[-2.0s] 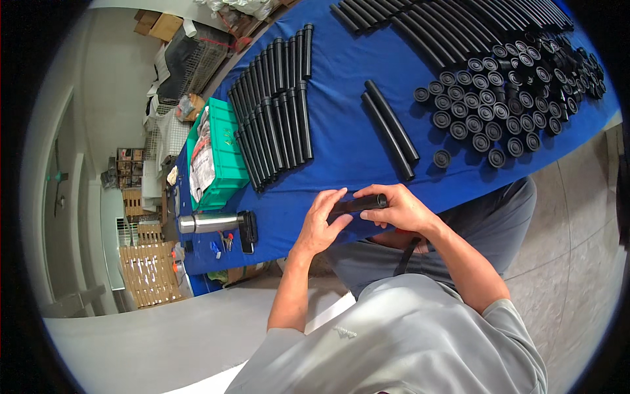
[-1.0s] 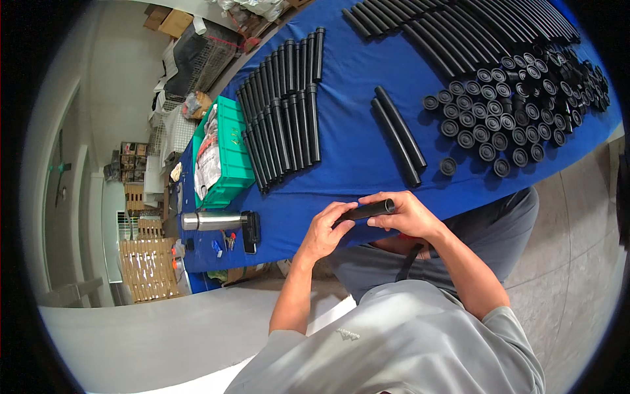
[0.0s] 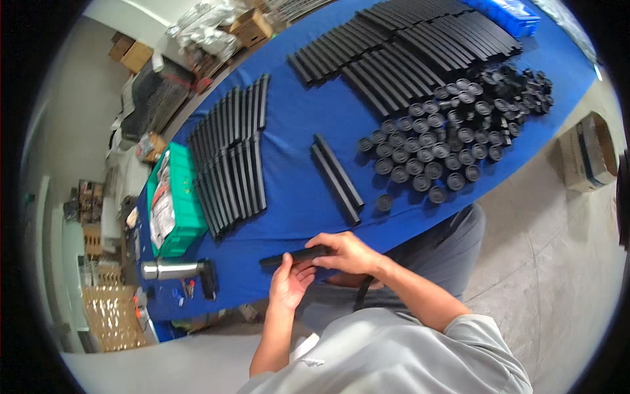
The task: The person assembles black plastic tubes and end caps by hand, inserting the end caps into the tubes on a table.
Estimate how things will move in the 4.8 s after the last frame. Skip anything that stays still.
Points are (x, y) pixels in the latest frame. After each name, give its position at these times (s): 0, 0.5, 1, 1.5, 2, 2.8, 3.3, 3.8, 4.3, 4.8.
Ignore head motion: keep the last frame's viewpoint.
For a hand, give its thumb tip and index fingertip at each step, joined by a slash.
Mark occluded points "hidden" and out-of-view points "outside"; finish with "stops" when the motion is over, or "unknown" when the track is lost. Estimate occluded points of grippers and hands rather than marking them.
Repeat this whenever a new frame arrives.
black plastic tube: (294, 256) (307, 250) (310, 249) (308, 250) (308, 252) (313, 249) (312, 252) (292, 231) stops
black round end cap: (384, 204) (384, 204) (384, 204) (384, 204) (384, 204) (384, 204) (384, 204) (384, 204) (387, 202) (363, 233)
left hand: (282, 254)/(302, 258) (306, 256)/(291, 240) (312, 261)/(304, 247) (309, 263)/(302, 244) (308, 262)/(304, 245) (308, 263)/(306, 248) (314, 251)/(326, 240) (309, 230)/(310, 220) (322, 239)/(314, 219) (321, 235)/(314, 220)
right hand: (317, 263)/(309, 245) (325, 258)/(317, 241) (323, 257)/(315, 239) (324, 256)/(313, 240) (326, 256)/(315, 240) (323, 256)/(318, 242) (329, 260)/(330, 244) (392, 219)/(386, 196) (395, 206)/(392, 168) (371, 241)/(372, 221)

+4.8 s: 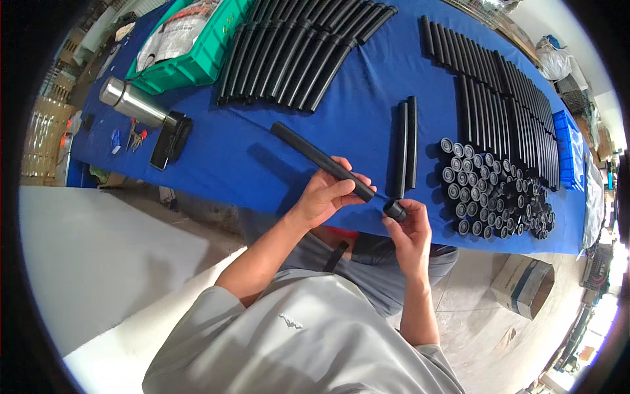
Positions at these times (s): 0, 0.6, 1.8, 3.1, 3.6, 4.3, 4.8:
black plastic tube: (323, 162) (328, 168) (332, 185) stops
black round end cap: (395, 211) (378, 212) (382, 223) (380, 222) (380, 226) (372, 223) (372, 224)
left hand: (350, 183)/(350, 164) (356, 190)/(353, 174) (332, 183)/(337, 172) (328, 192)/(333, 180) (330, 186)/(332, 174) (325, 192)/(327, 178) (324, 191)/(327, 176)
right hand: (388, 219)/(398, 203) (372, 216)/(379, 199) (365, 222)/(375, 208) (364, 222)/(368, 210) (362, 227)/(376, 204) (357, 221)/(359, 209) (355, 221)/(360, 206)

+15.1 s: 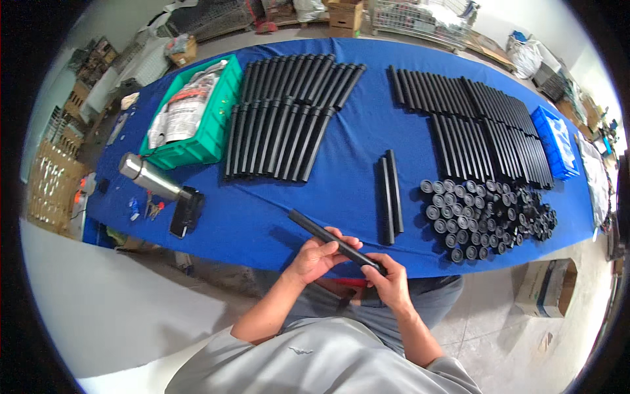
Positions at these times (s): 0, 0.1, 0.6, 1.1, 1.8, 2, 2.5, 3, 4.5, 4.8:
black plastic tube: (337, 242) (335, 243) (308, 241) (304, 251) (280, 138) (282, 138) stops
black round end cap: (380, 270) (379, 268) (359, 255) (354, 256) (299, 104) stops
black plastic tube: (387, 200) (387, 200) (387, 200) (387, 200) (387, 200) (387, 200) (387, 200) (387, 200) (351, 203) (351, 203)
black round end cap: (426, 186) (426, 186) (426, 186) (426, 186) (426, 186) (426, 186) (426, 186) (426, 186) (380, 178) (372, 180)
left hand: (333, 243)/(340, 233) (332, 242)/(338, 232) (268, 230)/(268, 219) (307, 259)/(308, 242) (290, 133)/(280, 125) (289, 133)/(285, 119) (291, 133)/(287, 118) (367, 193)/(381, 175) (357, 190)/(355, 189) (356, 189)/(355, 187)
right hand: (364, 267)/(366, 258) (364, 268)/(368, 255) (343, 258)/(345, 242) (339, 262)/(339, 245) (341, 252)/(346, 227) (342, 253)/(346, 230) (344, 252)/(345, 238) (341, 256)/(340, 248) (382, 183)/(385, 170) (375, 185)/(377, 172)

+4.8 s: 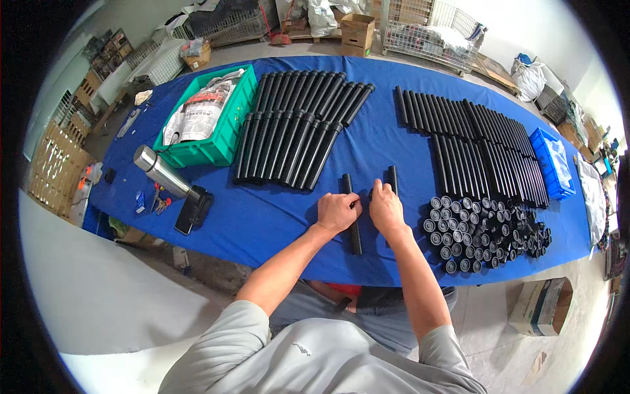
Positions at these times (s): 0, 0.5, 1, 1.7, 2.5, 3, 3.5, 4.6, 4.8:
black plastic tube: (352, 214) (351, 213) (318, 248) (344, 260) (342, 255) (349, 257) (329, 237) (340, 257) (343, 257)
left hand: (358, 201)/(356, 199) (357, 201)/(355, 200) (305, 236)/(302, 232) (322, 265)/(325, 250) (320, 261)/(322, 245) (323, 258)/(329, 244) (316, 238)/(319, 226) (321, 264)/(319, 252) (325, 263)/(324, 252)
right hand: (375, 199)/(378, 187) (365, 254)/(367, 248) (335, 268)/(343, 256) (340, 271)/(340, 251) (343, 265)/(343, 251) (345, 267)/(345, 250) (338, 274)/(345, 246) (342, 269)/(342, 248) (344, 268)/(346, 247)

